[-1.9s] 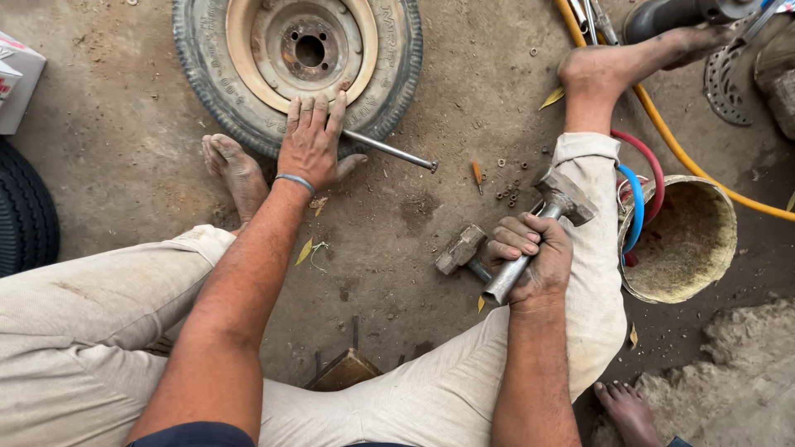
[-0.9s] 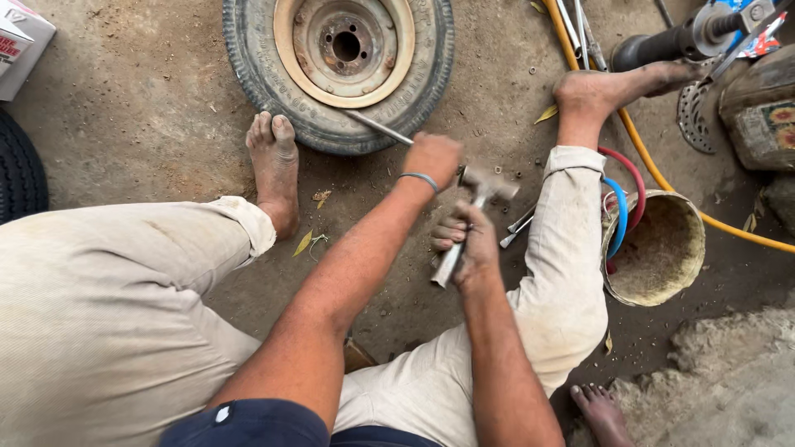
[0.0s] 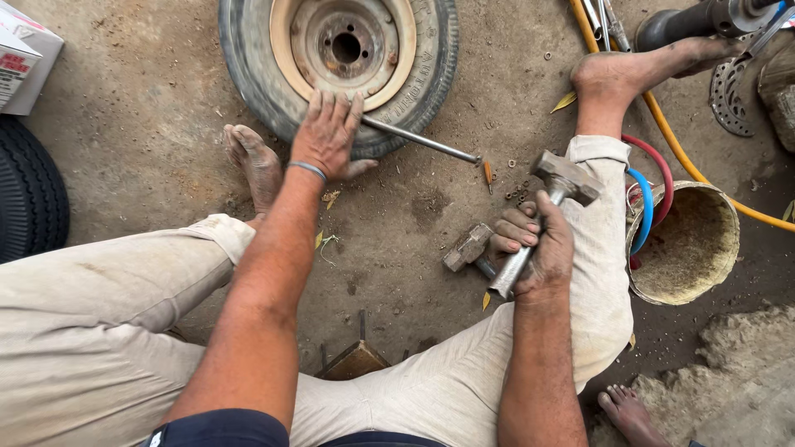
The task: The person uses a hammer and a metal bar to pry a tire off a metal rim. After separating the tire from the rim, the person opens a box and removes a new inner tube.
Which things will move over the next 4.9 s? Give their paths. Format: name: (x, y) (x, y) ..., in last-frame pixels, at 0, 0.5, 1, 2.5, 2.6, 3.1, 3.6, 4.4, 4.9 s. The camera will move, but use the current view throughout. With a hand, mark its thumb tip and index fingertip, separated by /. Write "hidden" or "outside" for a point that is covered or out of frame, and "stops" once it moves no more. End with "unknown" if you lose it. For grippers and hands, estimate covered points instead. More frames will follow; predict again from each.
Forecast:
hammer with shiny steel handle: (542, 217) (760, 332) (495, 216) (552, 219) (577, 227) (465, 218) (451, 226) (521, 224) (472, 216)
metal pry bar: (416, 138) (457, 85) (416, 136) (445, 110) (445, 110) (399, 143) (386, 144) (435, 162) (422, 140)
left hand: (375, 166)/(354, 92) (464, 109)/(470, 68) (448, 151)/(444, 152) (408, 143)/(370, 84) (428, 126)/(405, 73) (439, 153)/(437, 154) (418, 159)/(420, 158) (469, 169)/(456, 173) (449, 136)/(433, 138)
right hand: (546, 195)/(538, 215) outside (491, 198)/(494, 216) (546, 195)/(537, 214) (572, 207)/(562, 223) (455, 196)/(458, 214) (449, 201)/(453, 221) (531, 193)/(520, 217) (441, 215)/(449, 224)

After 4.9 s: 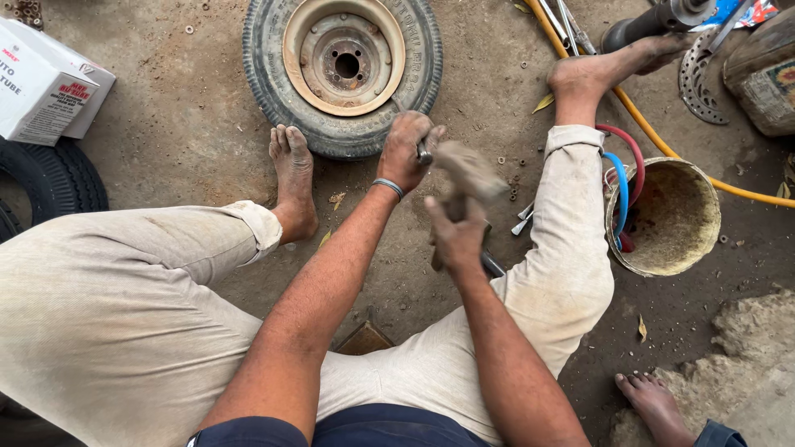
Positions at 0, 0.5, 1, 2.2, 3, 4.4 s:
worn grey tire: (343, 57) (343, 57) (345, 63) (385, 117) (366, 117) hidden
beige ring-shaped rim half: (344, 56) (344, 56) (345, 58) (421, 115) (400, 123) hidden
rusty rim half with hub and studs: (347, 65) (347, 65) (346, 68) (403, 124) (381, 129) (324, 128)
hammer with shiny steel handle: (462, 199) (528, 188) (543, 175) (579, 166) (439, 165) (402, 272)
metal pry bar: (411, 128) (462, 193) (431, 248) stops
left hand: (439, 133)/(425, 137) (462, 193)/(458, 195) (392, 170)/(395, 102) (305, 22)/(342, 37) (288, 18)/(312, 34) unknown
right hand: (434, 199)/(442, 207) (496, 181)/(499, 195) (514, 184)/(513, 201) (521, 175)/(516, 184) (409, 186)/(414, 198) (416, 294)/(413, 275)

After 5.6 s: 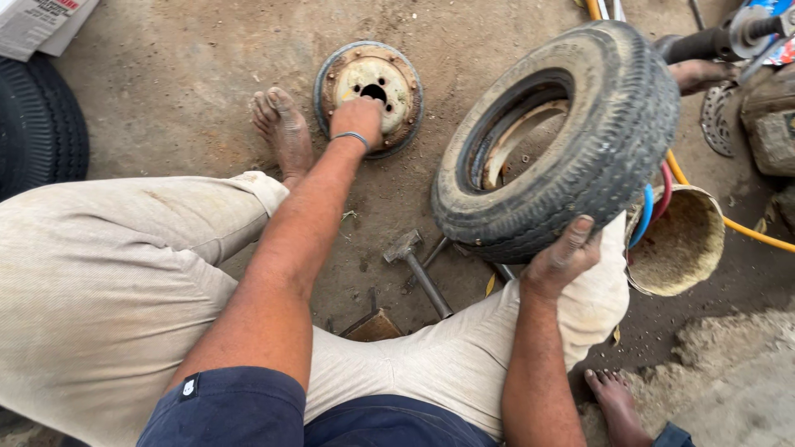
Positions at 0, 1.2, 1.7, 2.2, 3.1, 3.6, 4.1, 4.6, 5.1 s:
worn grey tire: (556, 143) hidden (409, 67) (406, 68) (405, 55) (400, 67) (395, 71) stops
beige ring-shaped rim half: (528, 147) hidden (413, 67) (409, 67) (411, 53) (407, 64) (401, 69) stops
rusty rim half with hub and studs: (369, 99) (133, 80) stops
hammer with shiny steel handle: (419, 269) (420, 273) (382, 246) stops
metal pry bar: (430, 258) (430, 258) (430, 258) (445, 239) (480, 213) (482, 189) (462, 172) (476, 168) (451, 174)
right hand: (587, 223)/(585, 197) (401, 262)/(424, 262) (391, 265)/(389, 247) (445, 224)/(464, 226) (482, 223)/(472, 215) (467, 231)/(473, 218) (465, 214)/(469, 198) (460, 193)/(473, 196) (448, 216)/(461, 217)

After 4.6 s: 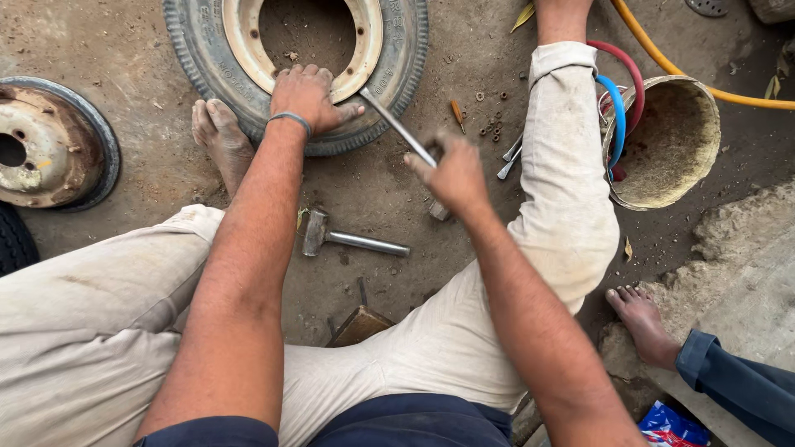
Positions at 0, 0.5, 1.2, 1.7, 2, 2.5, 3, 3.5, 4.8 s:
worn grey tire: (297, 35) (299, 42) (305, 18) (306, 29) (289, 13) (294, 24) (292, 24) (291, 23) (326, 33)
beige ring-shaped rim half: (303, 30) (304, 38) (308, 16) (309, 27) (293, 11) (297, 20) (295, 20) (296, 21) (330, 27)
metal pry bar: (404, 133) (397, 139) (360, 86) (383, 143) (409, 90) (364, 129) (360, 139) (371, 145) (419, 140)
left hand: (362, 111)/(323, 85) (360, 115)/(324, 91) (346, 96)/(331, 73) (345, 106)/(315, 88) (357, 72)/(319, 68) (348, 112)/(318, 82) (343, 109)/(319, 77) (334, 102)/(303, 85) (376, 121)/(345, 88)
right hand: (410, 157)/(427, 155) (415, 179)/(429, 176) (341, 90)/(381, 74) (382, 192)/(401, 175) (422, 131)/(437, 115) (373, 135)/(393, 125) (362, 159)/(384, 145) (382, 184)/(396, 179) (415, 150)/(439, 137)

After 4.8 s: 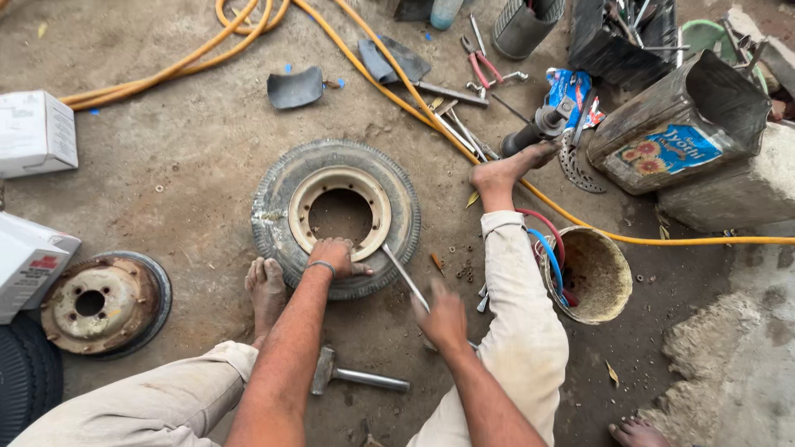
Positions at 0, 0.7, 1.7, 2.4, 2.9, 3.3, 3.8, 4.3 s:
worn grey tire: (337, 219) (339, 220) (336, 218) (332, 215) (334, 216) (333, 218) (323, 241) (314, 264)
beige ring-shaped rim half: (339, 215) (341, 217) (340, 217) (335, 215) (336, 216) (335, 217) (324, 237) (312, 256)
metal pry bar: (407, 279) (369, 281) (407, 276) (397, 291) (423, 267) (423, 271) hidden hidden
left hand: (372, 275)/(348, 253) (363, 289)/(352, 255) (378, 266)/(353, 254) (374, 262)/(348, 253) (376, 273)/(350, 252) (378, 273)/(351, 251) unknown
right hand: (404, 291)/(422, 281) (360, 299)/(377, 288) (423, 248)/(427, 262) (407, 312)/(412, 300) (454, 281)/(451, 274) (452, 298)/(460, 285) (430, 293)/(439, 303) (443, 276)/(448, 277)

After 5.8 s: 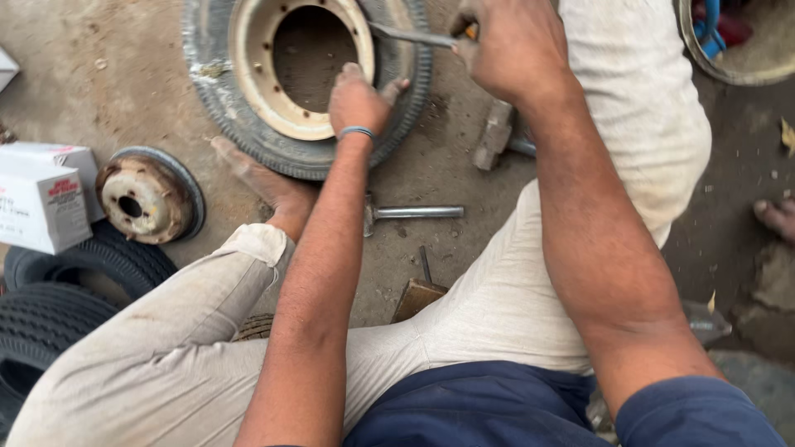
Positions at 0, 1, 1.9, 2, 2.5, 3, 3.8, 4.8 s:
worn grey tire: (307, 68) (308, 56) (309, 53) (309, 55) (307, 39) (280, 3) outside outside
beige ring-shaped rim half: (302, 60) (100, 200) (180, 239) stops
metal pry bar: (420, 37) (408, 45) (463, 134) (465, 133) (473, 114) (476, 107) (491, 88) (458, 113)
left hand: (405, 85)/(361, 80) (135, 160)/(105, 167) (376, 136)/(375, 81) (377, 142)/(377, 81) (386, 116)/(378, 57) (418, 85)/outside outside outside
right hand: (460, 52)/(461, 31) (443, 58)/(439, 34) (455, 114)/(474, 102) (456, 108)/(476, 97) (466, 71)/(492, 78) (474, 60)/(488, 68) (490, 34)/(505, 41) (443, 75)/(463, 73)

